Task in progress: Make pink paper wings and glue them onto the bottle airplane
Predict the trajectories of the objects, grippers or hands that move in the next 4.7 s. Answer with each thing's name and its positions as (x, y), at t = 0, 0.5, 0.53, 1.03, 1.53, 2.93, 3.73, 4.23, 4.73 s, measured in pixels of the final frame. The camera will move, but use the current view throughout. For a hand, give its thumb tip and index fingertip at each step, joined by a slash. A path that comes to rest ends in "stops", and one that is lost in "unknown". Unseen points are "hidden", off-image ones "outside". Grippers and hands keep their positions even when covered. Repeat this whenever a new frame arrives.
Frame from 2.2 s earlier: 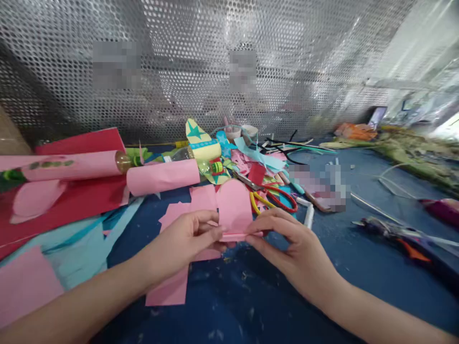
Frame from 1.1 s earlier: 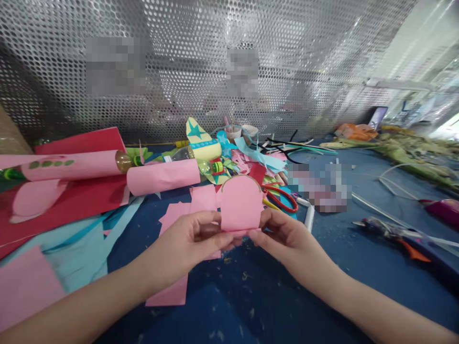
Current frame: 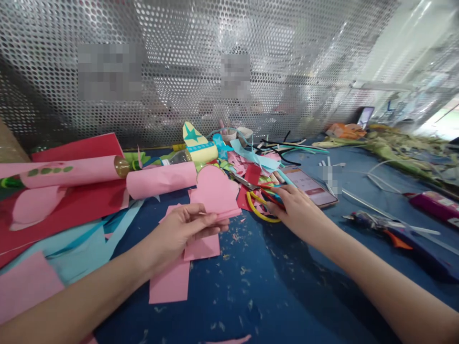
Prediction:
rounded pink paper wing: (217, 192) (214, 194) (214, 194) (217, 199) (193, 167) (201, 172) (203, 177) (203, 178) (228, 199)
red and yellow scissors: (257, 195) (258, 199) (257, 199) (280, 188) (273, 223) (269, 235) (269, 236) (270, 212) (267, 197)
left hand: (223, 215)/(219, 216) (217, 215)/(212, 213) (217, 215)/(212, 214) (224, 221)/(207, 221) (206, 190)/(192, 207) (213, 200)/(217, 207) (214, 203)/(220, 202) (215, 203)/(213, 209) (232, 226)/(236, 225)
right hand: (265, 202)/(265, 194) (267, 206)/(271, 205) (267, 206)/(272, 206) (261, 203)/(272, 205) (273, 254)/(252, 232) (288, 289)/(250, 250) (281, 277)/(271, 262) (257, 223)/(273, 233) (256, 221)/(252, 213)

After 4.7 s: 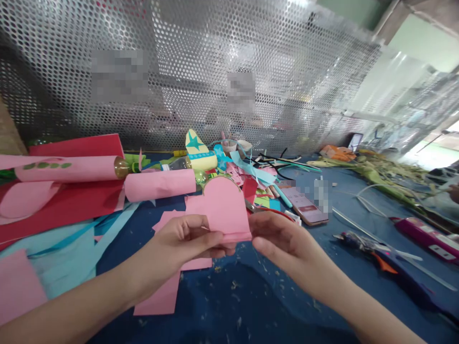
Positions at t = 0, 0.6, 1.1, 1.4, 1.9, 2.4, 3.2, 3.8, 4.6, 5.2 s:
rounded pink paper wing: (227, 209) (246, 224) (246, 226) (242, 226) (233, 216) (236, 218) (241, 260) (251, 272) (230, 298) (230, 274)
left hand: (229, 237)/(233, 236) (232, 249)/(229, 241) (226, 240)/(223, 240) (227, 240)/(222, 243) (224, 243)/(217, 249) (227, 243)/(220, 246) (226, 255)/(225, 249) (224, 255)/(230, 256) (194, 273)/(240, 275) (152, 201)/(156, 164)
right hand: (253, 234)/(248, 225) (244, 241)/(252, 242) (243, 250)/(247, 240) (241, 243)/(250, 245) (237, 247)/(242, 247) (238, 242)/(238, 240) (233, 261)/(243, 252) (235, 263)/(242, 254) (237, 260)/(240, 263) (242, 242)/(240, 247)

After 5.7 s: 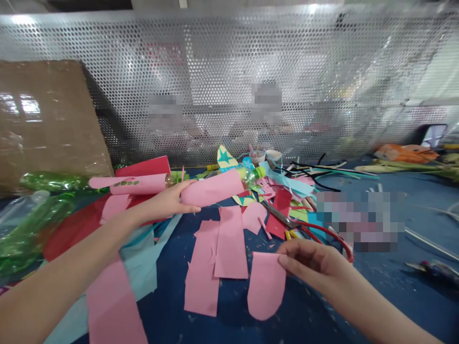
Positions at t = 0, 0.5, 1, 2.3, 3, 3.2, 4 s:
rounded pink paper wing: (267, 285) (265, 289) (246, 310) (256, 291) (236, 263) (236, 259) (237, 252)
green bottle wrapped in plain pink paper: (217, 187) (261, 214) (260, 230) (251, 220) (251, 220) (249, 219) (248, 214)
left hand: (201, 207)/(198, 180) (237, 238)/(232, 205) (239, 234)/(238, 214) (250, 270)/(255, 277) (227, 244)/(218, 230) (234, 242)/(224, 203) (231, 230)/(227, 202)
right hand: (277, 256)/(278, 265) (275, 263)/(278, 269) (255, 270)/(253, 276) (273, 266)/(273, 273) (248, 238)/(244, 242) (247, 234)/(244, 238) (247, 228)/(249, 229)

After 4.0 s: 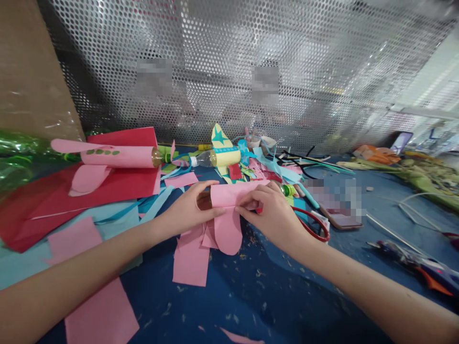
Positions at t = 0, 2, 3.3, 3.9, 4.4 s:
blue hot glue gun: (420, 266) (311, 209) (256, 210) (252, 206) (249, 204)
right hand: (239, 208)/(241, 209) (302, 224)/(295, 229) (253, 230)/(264, 232) (261, 228)/(255, 227) (270, 229)/(253, 229)

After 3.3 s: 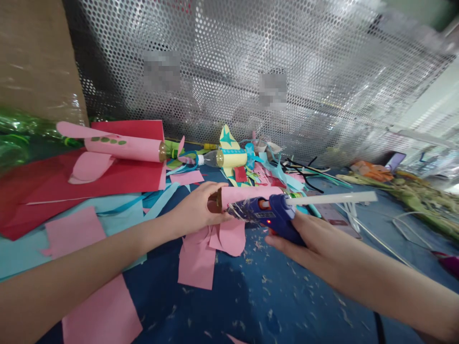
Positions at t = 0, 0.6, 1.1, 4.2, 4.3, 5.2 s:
blue hot glue gun: (271, 214) (268, 210) (264, 208) (416, 287) (411, 283) (402, 268)
left hand: (232, 217)/(230, 189) (233, 216)/(231, 188) (235, 218)/(232, 190) (233, 208)/(228, 183) (233, 209)/(229, 183) unknown
right hand: (268, 235)/(276, 237) (279, 233)/(268, 231) (285, 235)/(265, 233) (400, 270)/(445, 299) (396, 265)/(435, 291) (249, 203)/(247, 203)

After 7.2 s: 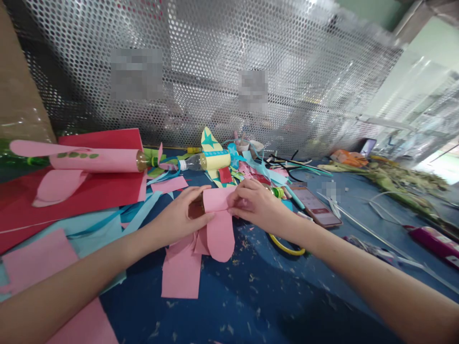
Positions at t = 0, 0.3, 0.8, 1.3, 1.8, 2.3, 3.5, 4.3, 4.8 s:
rounded pink paper wing: (220, 236) (222, 238) (222, 238) (223, 238) (216, 213) (218, 222) (212, 173) (216, 177) (218, 201)
blue hot glue gun: (372, 250) (372, 250) (372, 250) (372, 250) (372, 250) (372, 250) (372, 250) (372, 250) (383, 259)
left hand: (212, 213)/(213, 187) (214, 218)/(211, 186) (212, 216)/(211, 185) (205, 222)/(216, 182) (214, 216)/(212, 182) (210, 213)/(211, 182) (205, 198)/(206, 181) (211, 200)/(207, 180) (215, 210)/(208, 183)
right hand: (230, 208)/(233, 209) (230, 208)/(233, 210) (231, 208)/(233, 209) (242, 229)/(238, 229) (236, 209)/(231, 213) (225, 233)/(220, 234) (214, 194)/(210, 194) (305, 246)/(303, 241) (381, 262)/(390, 267)

